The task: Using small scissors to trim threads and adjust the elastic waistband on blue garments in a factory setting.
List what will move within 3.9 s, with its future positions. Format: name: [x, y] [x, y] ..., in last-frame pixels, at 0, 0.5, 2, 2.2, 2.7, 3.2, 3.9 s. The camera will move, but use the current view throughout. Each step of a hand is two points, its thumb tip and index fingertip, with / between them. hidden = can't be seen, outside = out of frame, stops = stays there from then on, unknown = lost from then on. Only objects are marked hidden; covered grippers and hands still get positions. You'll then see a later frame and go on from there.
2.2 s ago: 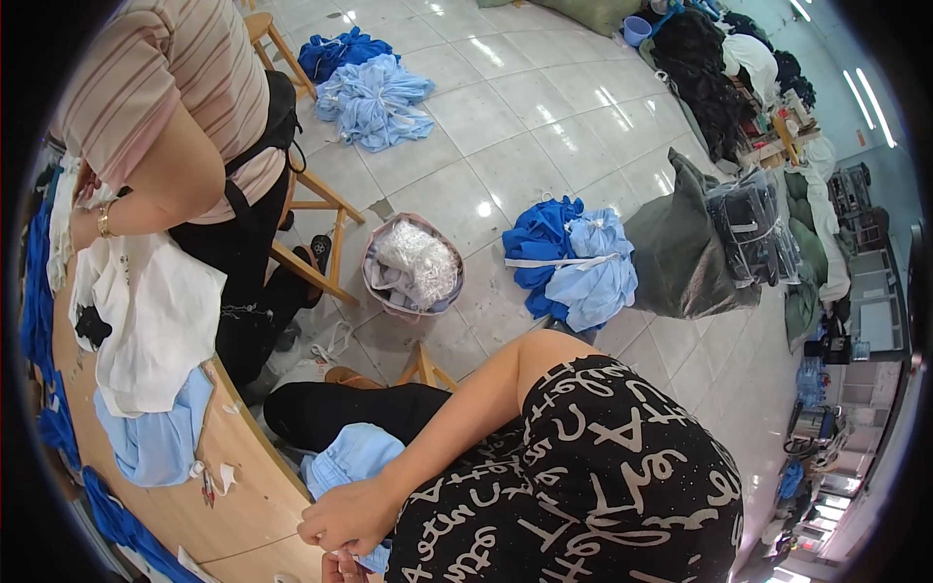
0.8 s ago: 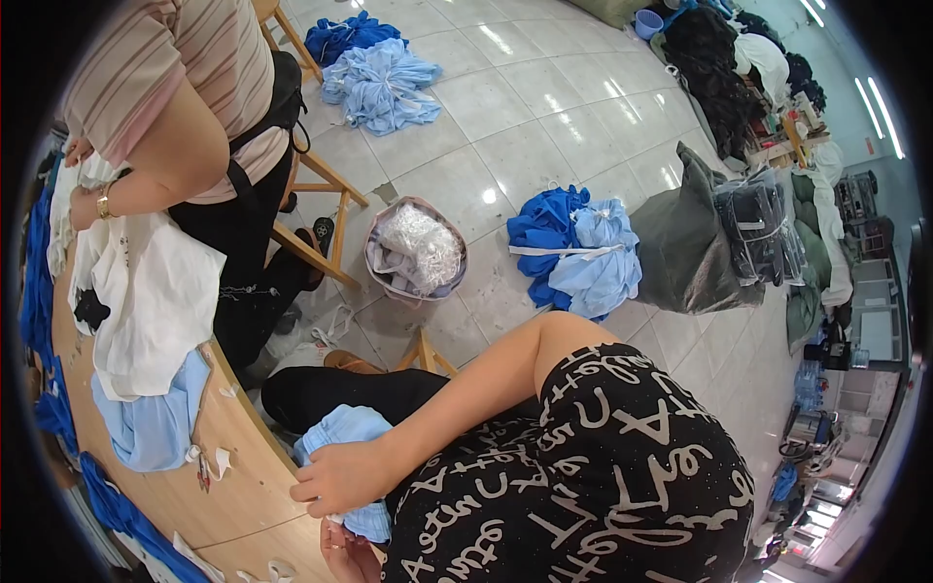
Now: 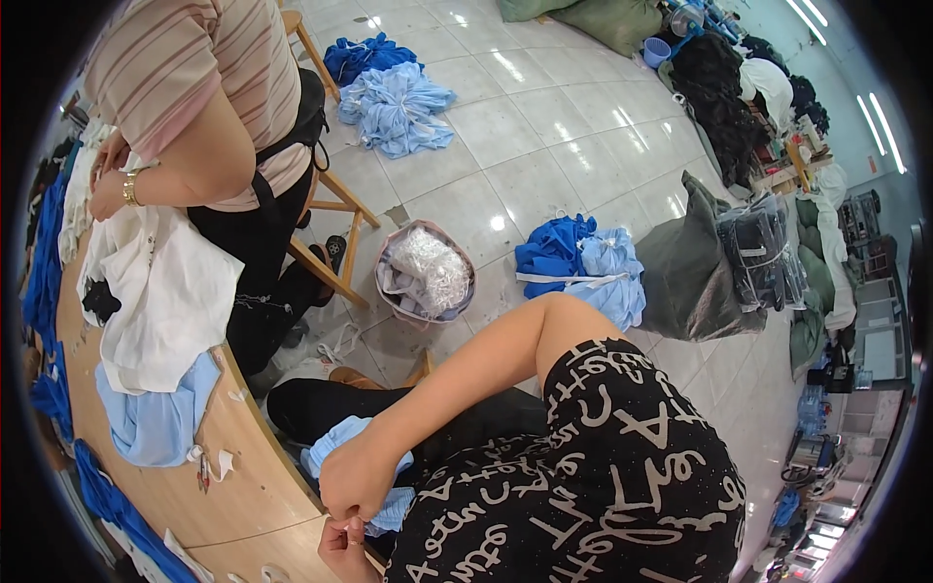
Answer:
light blue pants with white tag: [350, 459] [352, 473] outside outside outside [252, 561] [239, 541]
left hand: [350, 519]/[360, 526] [360, 537]/[364, 544] outside [295, 575]/outside [275, 562]/[261, 569] [235, 517]/[225, 527] [235, 507]/[226, 517]
right hand: [365, 517]/[360, 506] [391, 506]/[384, 493] [244, 462]/[223, 441] stops

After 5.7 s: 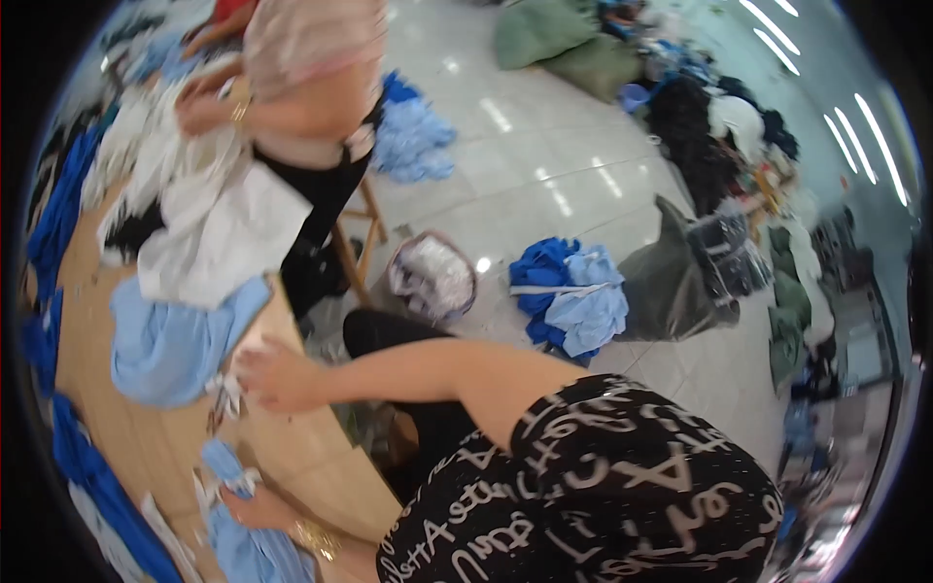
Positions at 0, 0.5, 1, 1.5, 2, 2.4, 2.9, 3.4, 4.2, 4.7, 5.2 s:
light blue pants with white tag: [251, 539] [257, 550] [253, 541] [253, 544] [252, 550] [252, 549] [257, 551] outside outside stops
left hand: [244, 486]/[222, 490] [237, 498]/[214, 502] [230, 487]/[213, 498] [231, 489]/[212, 498] [230, 491]/[209, 500] [229, 489]/[208, 499] [223, 572]/[220, 569] unknown
right hand: [264, 413]/[243, 390] [256, 413]/[242, 389] [250, 412]/[236, 393] [254, 408]/[241, 391] [254, 407]/[241, 392] [256, 409]/[243, 389] [265, 406]/[252, 390] [274, 397]/[257, 382] [323, 392]/[297, 381] [373, 374]/[352, 354] [414, 369]/[420, 356]

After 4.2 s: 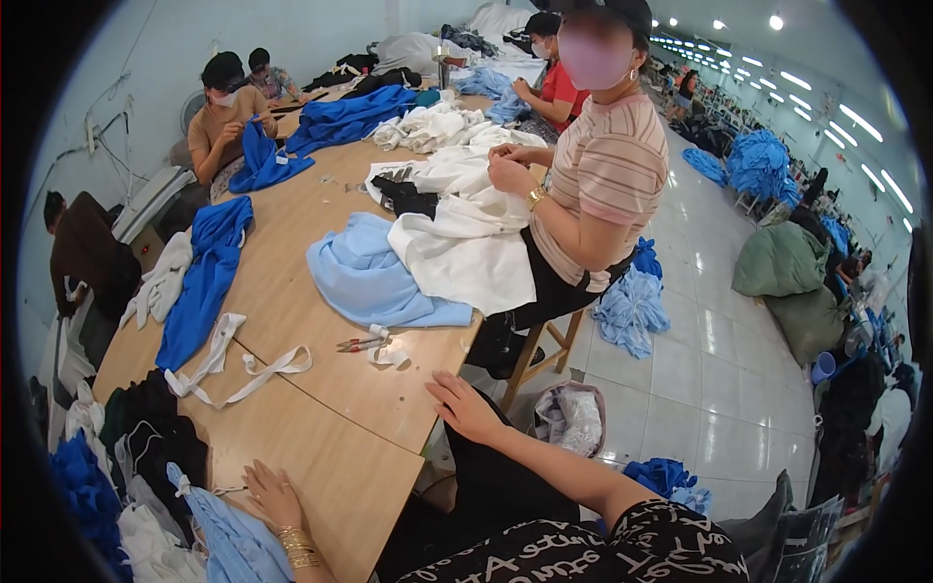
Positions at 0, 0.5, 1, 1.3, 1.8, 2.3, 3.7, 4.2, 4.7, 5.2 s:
light blue pants: [367, 277] [367, 277] [367, 277] [367, 277] [367, 277] [367, 277] [244, 237] [306, 440] [368, 459] [348, 454]
left hand: [279, 474]/[250, 461] [281, 468]/[258, 457] [281, 469]/[259, 457] [279, 464]/[258, 452] [281, 474]/[260, 461] [281, 470]/[259, 459] [243, 439]/[217, 425] [185, 450]/[176, 431] [273, 437]/[258, 418] [214, 452]/[224, 430]
right hand: [443, 407]/[436, 383] [481, 433]/[481, 409] [509, 456]/[522, 454] [554, 497]/[569, 500] [505, 410]/[513, 386] [424, 404]/[420, 393] [158, 52]/[144, 66] [222, 271]/[217, 282] [257, 429]/[250, 397] [279, 401]/[266, 391]

